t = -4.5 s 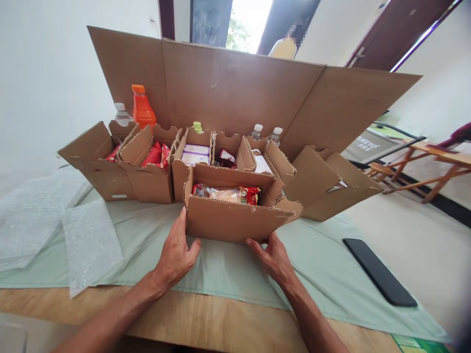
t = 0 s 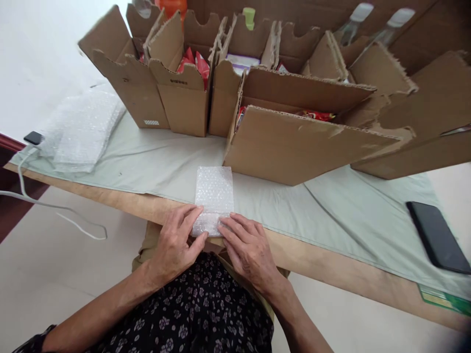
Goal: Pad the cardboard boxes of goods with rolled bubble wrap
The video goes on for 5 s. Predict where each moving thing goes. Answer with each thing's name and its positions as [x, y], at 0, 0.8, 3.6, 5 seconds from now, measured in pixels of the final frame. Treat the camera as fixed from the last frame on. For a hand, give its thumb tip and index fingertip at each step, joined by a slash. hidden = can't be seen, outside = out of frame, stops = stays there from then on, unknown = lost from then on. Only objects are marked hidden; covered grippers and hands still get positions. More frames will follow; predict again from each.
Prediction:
cardboard box with rice cracker bag: [294, 135] [294, 135] [294, 135] [281, 194]
bubble wrap strip: [213, 204] [216, 207] [316, 221] [316, 221]
left hand: [203, 228]/[206, 209] [203, 226]/[210, 217] [226, 179]/[215, 156] [232, 199]/[225, 185]

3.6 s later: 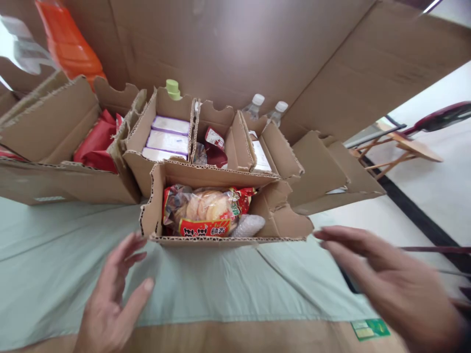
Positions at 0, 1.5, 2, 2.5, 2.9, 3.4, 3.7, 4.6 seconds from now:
cardboard box with rice cracker bag: [221, 208] [222, 263] [222, 266] [320, 300] [319, 272] [330, 261] [315, 238] [294, 177]
left hand: [152, 278]/[139, 240] [165, 299]/[158, 272] [161, 307]/[148, 274] [244, 286]/[238, 242] [274, 297]/[264, 250] outside/[302, 272] [293, 307]/[290, 249] [278, 295]/[269, 252]

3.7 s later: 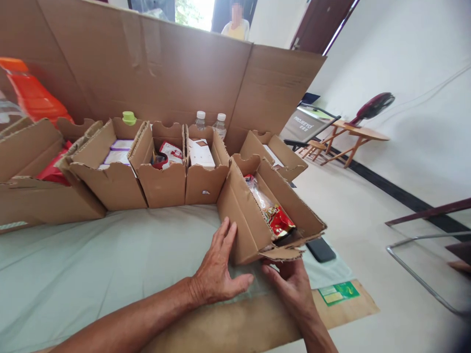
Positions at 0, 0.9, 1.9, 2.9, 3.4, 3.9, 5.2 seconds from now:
cardboard box with rice cracker bag: [263, 214] [240, 169] stops
cardboard box with white carton: [205, 167] [205, 167] [203, 164] [214, 270] [128, 211] [133, 207] [106, 211]
left hand: [249, 277]/[234, 222] [242, 274]/[233, 238] [234, 261]/[234, 245] [147, 297]/[134, 252] [95, 256]/[70, 230] [107, 257]/[79, 227] outside
right hand: [263, 262]/[272, 243] [235, 227]/[235, 207] [209, 175]/[205, 172] [235, 312]/[237, 288] [171, 233]/[180, 216] [175, 238]/[178, 230] [168, 235]/[180, 230]

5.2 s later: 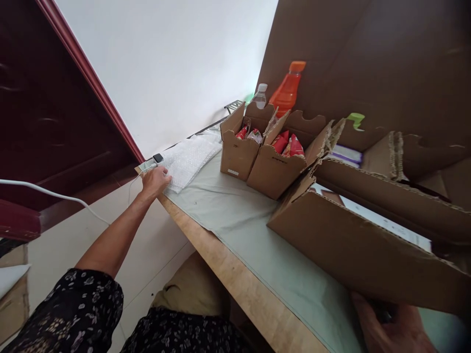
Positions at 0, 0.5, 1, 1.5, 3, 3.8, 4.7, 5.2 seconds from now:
cardboard box with white carton: [368, 235] [372, 247] stops
bubble wrap strip: [188, 165] [226, 212] [308, 321] [310, 321] outside outside outside outside
left hand: [169, 176]/[168, 173] [219, 225]/[222, 223] [268, 349]/[269, 350] [281, 319]/[295, 309] [274, 335]/[292, 333] outside outside outside

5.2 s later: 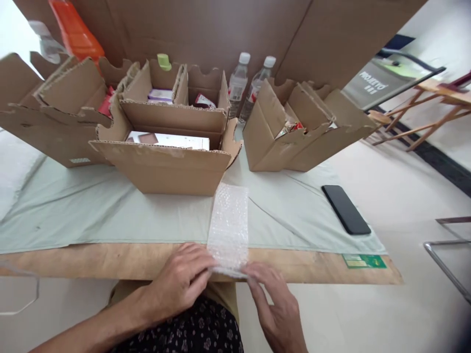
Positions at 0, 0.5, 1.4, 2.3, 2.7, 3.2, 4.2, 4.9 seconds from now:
cardboard box with white carton: [173, 157] [173, 157] [173, 157] [173, 157] [173, 157] [173, 157] [173, 157] [221, 195]
bubble wrap strip: [229, 233] [227, 223] [228, 228] [226, 239] [235, 264] [279, 124] [275, 201] [275, 201]
left hand: [209, 264]/[221, 267] [207, 239]/[217, 227] [213, 245]/[219, 230] [223, 249]/[223, 237] [220, 264]/[230, 259] [187, 232]/[195, 224] [160, 224]/[165, 212] [165, 250]/[151, 223]
right hand: [253, 274]/[244, 270] [235, 262]/[228, 253] [237, 248]/[230, 240] [238, 249]/[231, 242] [231, 270]/[234, 231] [267, 112]/[280, 98] [230, 135]/[231, 140] [253, 225]/[255, 221]

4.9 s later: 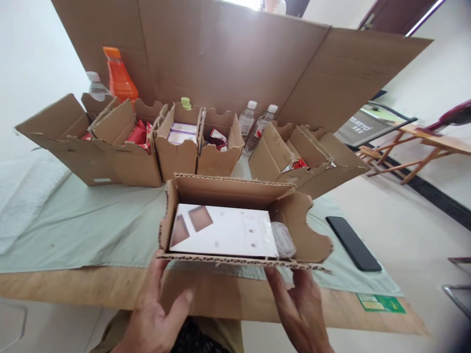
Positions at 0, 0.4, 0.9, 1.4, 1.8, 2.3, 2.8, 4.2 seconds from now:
cardboard box with white carton: [235, 226] [207, 217] [291, 230] [284, 207] [274, 192] [268, 180] [259, 156] [259, 156]
cardboard box with dark red pouch: [219, 145] [219, 145] [219, 145] [219, 145] [219, 145] [219, 145] [219, 145] [288, 252]
left hand: [177, 280]/[165, 248] [162, 264]/[143, 232] [228, 220]/[213, 189] [260, 257]/[247, 213] [247, 247]/[246, 205] [237, 225]/[243, 198] [231, 228]/[236, 208] [209, 272]/[201, 232]
right hand: [267, 258]/[268, 254] [243, 249]/[244, 234] [295, 289]/[309, 274] [272, 258]/[278, 247] [267, 243]/[277, 235] [258, 214]/[267, 213] [243, 207]/[246, 189] unknown

